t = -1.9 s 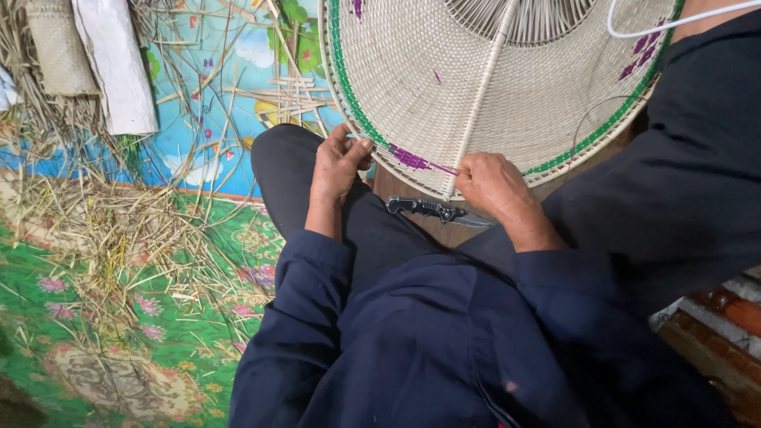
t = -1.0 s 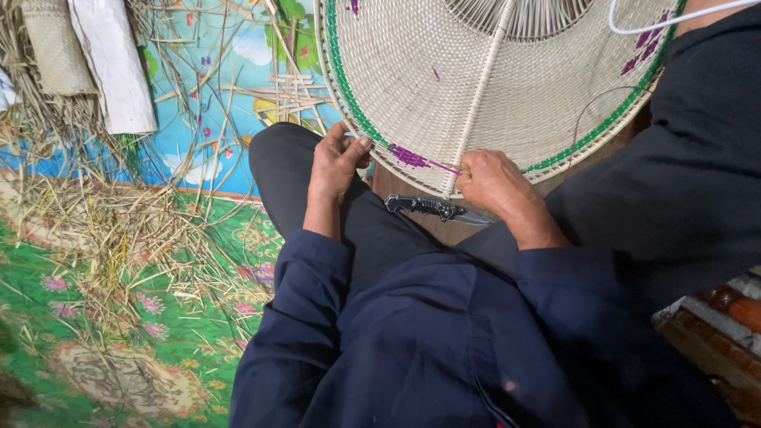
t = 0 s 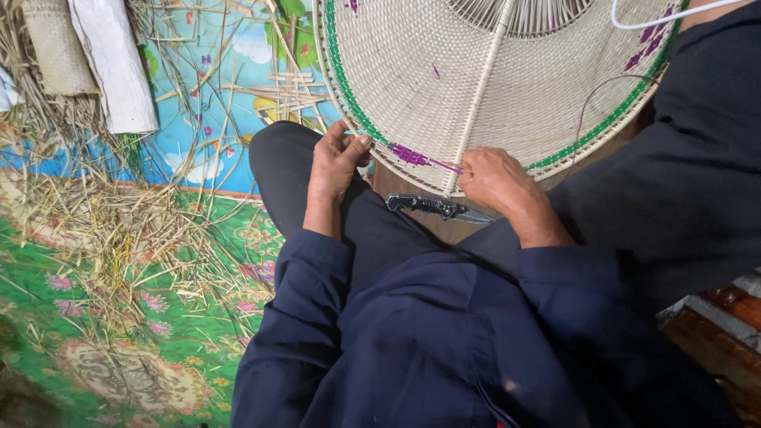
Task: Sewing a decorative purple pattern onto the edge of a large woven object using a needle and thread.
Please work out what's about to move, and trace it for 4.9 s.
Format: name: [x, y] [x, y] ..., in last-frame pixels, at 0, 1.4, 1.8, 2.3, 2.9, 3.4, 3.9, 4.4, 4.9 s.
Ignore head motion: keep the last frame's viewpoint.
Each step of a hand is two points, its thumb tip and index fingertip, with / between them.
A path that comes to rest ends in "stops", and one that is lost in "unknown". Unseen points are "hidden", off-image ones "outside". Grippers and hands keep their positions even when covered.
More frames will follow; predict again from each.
black folding knife: [440, 208] [440, 208] [460, 216] [395, 219] [388, 190] [416, 185] [415, 185] [416, 185] [421, 185]
purple thread strand: [446, 166] [445, 163] [445, 168] [450, 184] [445, 177] [449, 171] [449, 171] [448, 170] [584, 114]
left hand: [368, 138]/[360, 125] [392, 137]/[366, 91] [452, 209]/[451, 206] [456, 234]/[457, 231] [391, 222]/[381, 192] [409, 216]/[405, 187] [406, 213]/[402, 188] [405, 212]/[401, 189] [408, 211]/[404, 197]
right hand: [466, 176]/[476, 181] [467, 170]/[466, 176] [466, 171]/[470, 181] [463, 188]/[468, 199] [459, 186]/[467, 197] [461, 176]/[473, 188] [464, 176]/[475, 188] [463, 175]/[473, 187] [451, 179]/[455, 184]

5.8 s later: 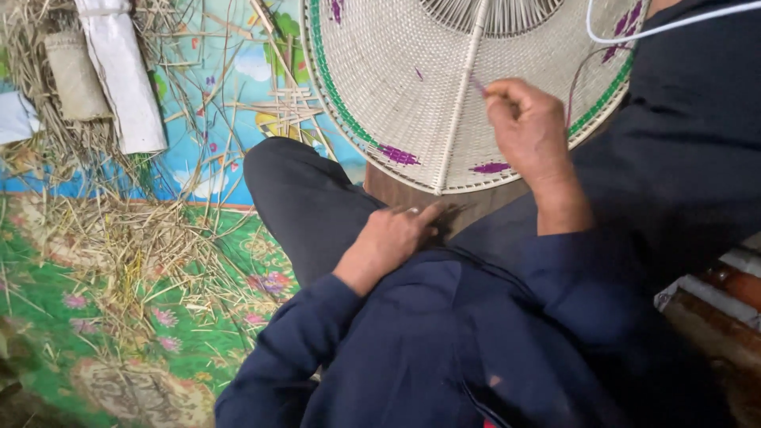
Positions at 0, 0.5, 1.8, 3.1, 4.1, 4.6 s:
black folding knife: [442, 214] [410, 197] stops
purple thread strand: [478, 86] [409, 151] [389, 152] hidden hidden hidden
left hand: [432, 231]/[438, 206] [407, 161]/[407, 150] [384, 155]/[378, 147] [219, 43]/[225, 63] [379, 143]/[371, 142] [384, 147]/[377, 146]
right hand: [490, 104]/[482, 92] [424, 163]/[411, 155] [404, 161]/[399, 161] [413, 156]/[410, 153] [409, 162]/[408, 157] [410, 163]/[409, 158]

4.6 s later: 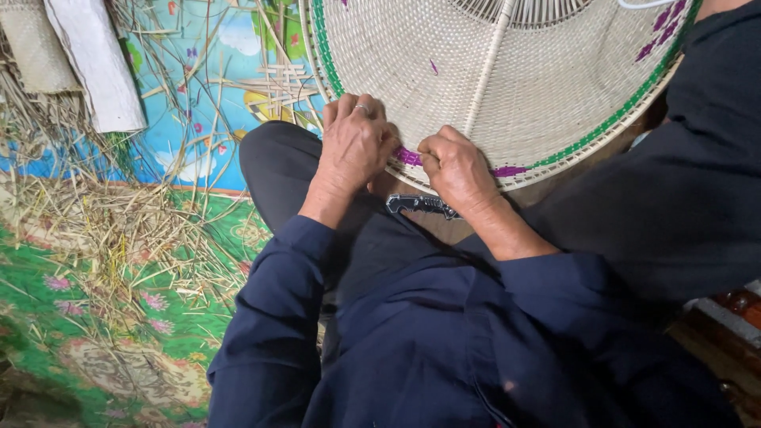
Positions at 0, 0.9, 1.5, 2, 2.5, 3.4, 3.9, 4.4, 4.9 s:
thin pale needle tool: hidden hidden hidden hidden hidden hidden [427, 160] [422, 172] [417, 186]
left hand: [397, 140]/[389, 139] [399, 153]/[393, 142] [392, 147]/[384, 141] [386, 143]/[378, 141] [389, 139]/[384, 140] [389, 141]/[385, 139] [399, 154]/[398, 138] [402, 157]/[396, 140] [417, 163]/[407, 146]
right hand: [424, 159]/[423, 154] [427, 161]/[425, 157] [424, 161]/[424, 156] [423, 161]/[424, 156] [420, 160]/[421, 154] [422, 162]/[421, 156] [426, 167]/[430, 156] [421, 159]/[430, 160] [422, 185]/[419, 179]

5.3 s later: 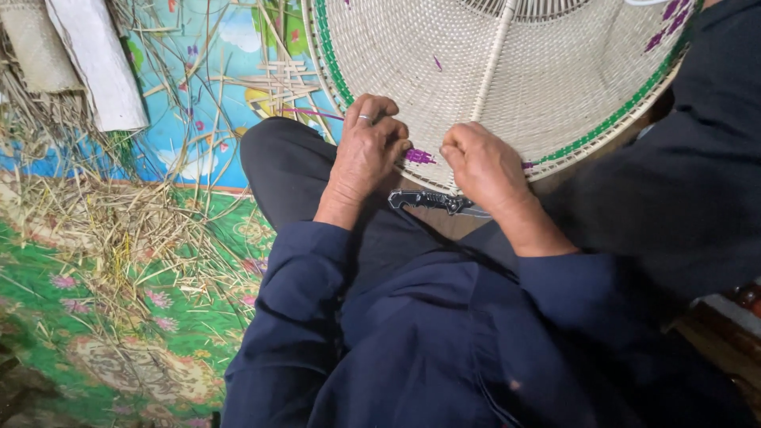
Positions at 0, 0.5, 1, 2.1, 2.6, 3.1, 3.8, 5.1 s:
purple thread strand: [319, 114] [316, 112] [318, 108] [318, 105] [328, 97] [430, 118] [321, 87] [322, 95]
left hand: [412, 144]/[403, 136] [409, 138]/[400, 136] [410, 135]/[400, 135] [412, 136]/[402, 135] [421, 153]/[424, 138] [421, 147]/[423, 130] [408, 147]/[402, 138] [406, 143]/[398, 134]

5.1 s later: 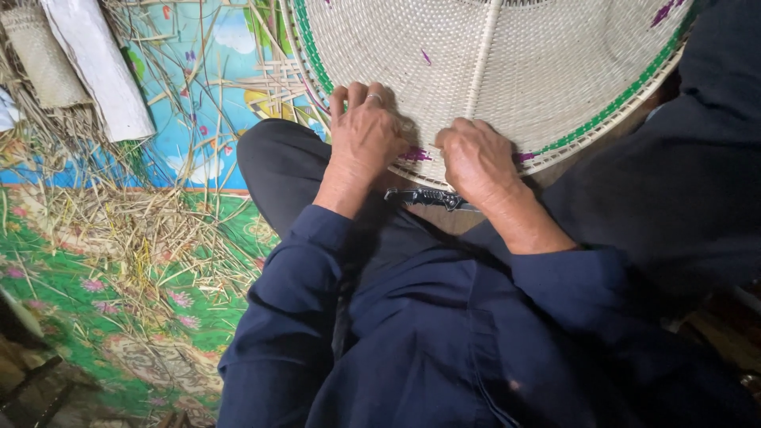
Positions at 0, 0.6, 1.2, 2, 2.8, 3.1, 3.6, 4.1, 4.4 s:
purple thread strand: [312, 97] [312, 97] [316, 98] [434, 149] [437, 148] [333, 99] [361, 53] [338, 67] [443, 156]
left hand: [399, 141]/[391, 132] [403, 145]/[396, 136] [410, 152]/[401, 140] [405, 146]/[405, 131] [411, 193]/[420, 164] [414, 201]/[423, 169] [414, 204]/[423, 169] [400, 191]/[414, 157] [403, 192]/[416, 165]
right hand: [448, 150]/[450, 155] [450, 148]/[448, 151] [436, 154]/[446, 149] [456, 152]/[467, 153] [452, 145]/[459, 147] [454, 149]/[459, 148] [448, 154]/[461, 158] [451, 152]/[459, 154] [456, 181]/[473, 175]

